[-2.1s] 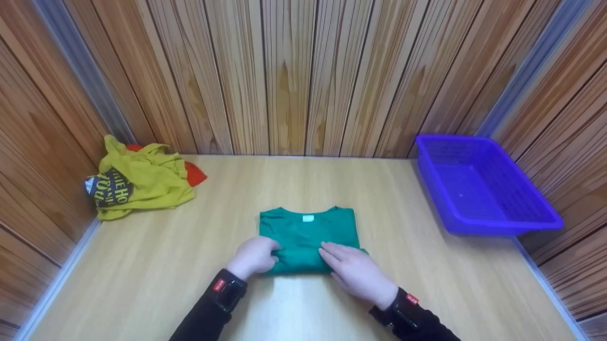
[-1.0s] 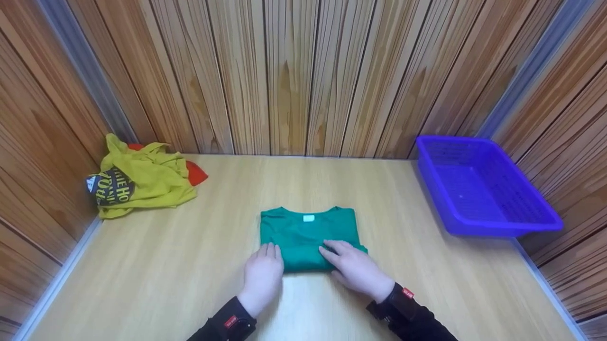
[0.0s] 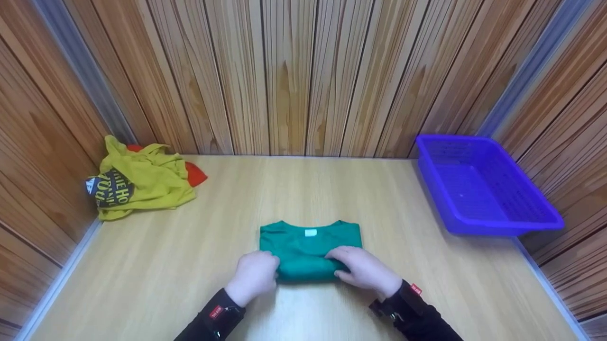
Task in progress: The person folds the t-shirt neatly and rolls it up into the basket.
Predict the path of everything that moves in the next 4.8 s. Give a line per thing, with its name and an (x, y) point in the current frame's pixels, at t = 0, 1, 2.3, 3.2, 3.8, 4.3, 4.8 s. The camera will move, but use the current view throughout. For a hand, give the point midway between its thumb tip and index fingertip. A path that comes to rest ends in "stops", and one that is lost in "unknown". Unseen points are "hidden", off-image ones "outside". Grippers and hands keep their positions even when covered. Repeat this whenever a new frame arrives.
left hand: (278, 275) (277, 262) (282, 254) (280, 262) (280, 266) (280, 260) (281, 260)
right hand: (334, 265) (335, 255) (337, 261) (339, 258) (339, 254) (339, 249) (339, 259)

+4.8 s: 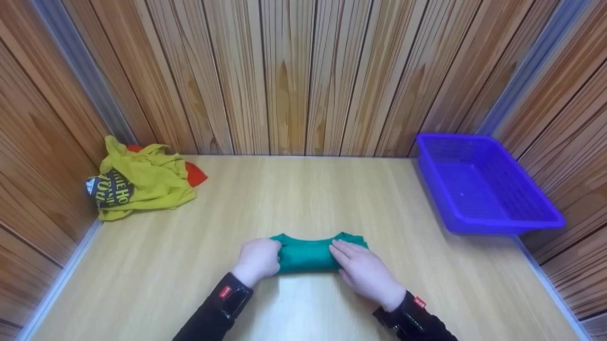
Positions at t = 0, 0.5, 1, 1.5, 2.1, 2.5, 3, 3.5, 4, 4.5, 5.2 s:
green t-shirt: (312, 255) (312, 254) (312, 254) (312, 261) (311, 257) (309, 252) (309, 254) (312, 255) (314, 257) (315, 258) (325, 264)
left hand: (281, 259) (284, 254) (282, 258) (283, 265) (285, 255) (286, 248) (285, 250) (286, 251) (286, 251) (286, 253) (292, 254)
right hand: (339, 258) (340, 257) (339, 255) (340, 259) (338, 251) (337, 246) (336, 247) (329, 248) (327, 256) (327, 259) (342, 265)

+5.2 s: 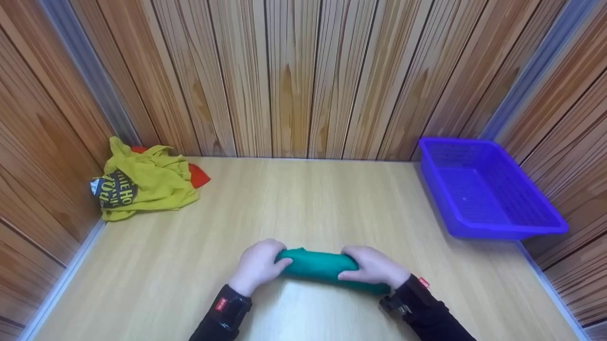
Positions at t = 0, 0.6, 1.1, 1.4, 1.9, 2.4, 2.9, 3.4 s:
green t-shirt: (327, 267) (360, 262) (380, 246) (399, 223) (451, 178) (467, 170) (456, 177) (451, 186)
left hand: (294, 256) (322, 249) (338, 234) (339, 229) (349, 241) (330, 256) (312, 250) (306, 247)
right hand: (344, 268) (375, 264) (394, 245) (413, 225) (467, 187) (484, 178) (472, 181) (461, 201)

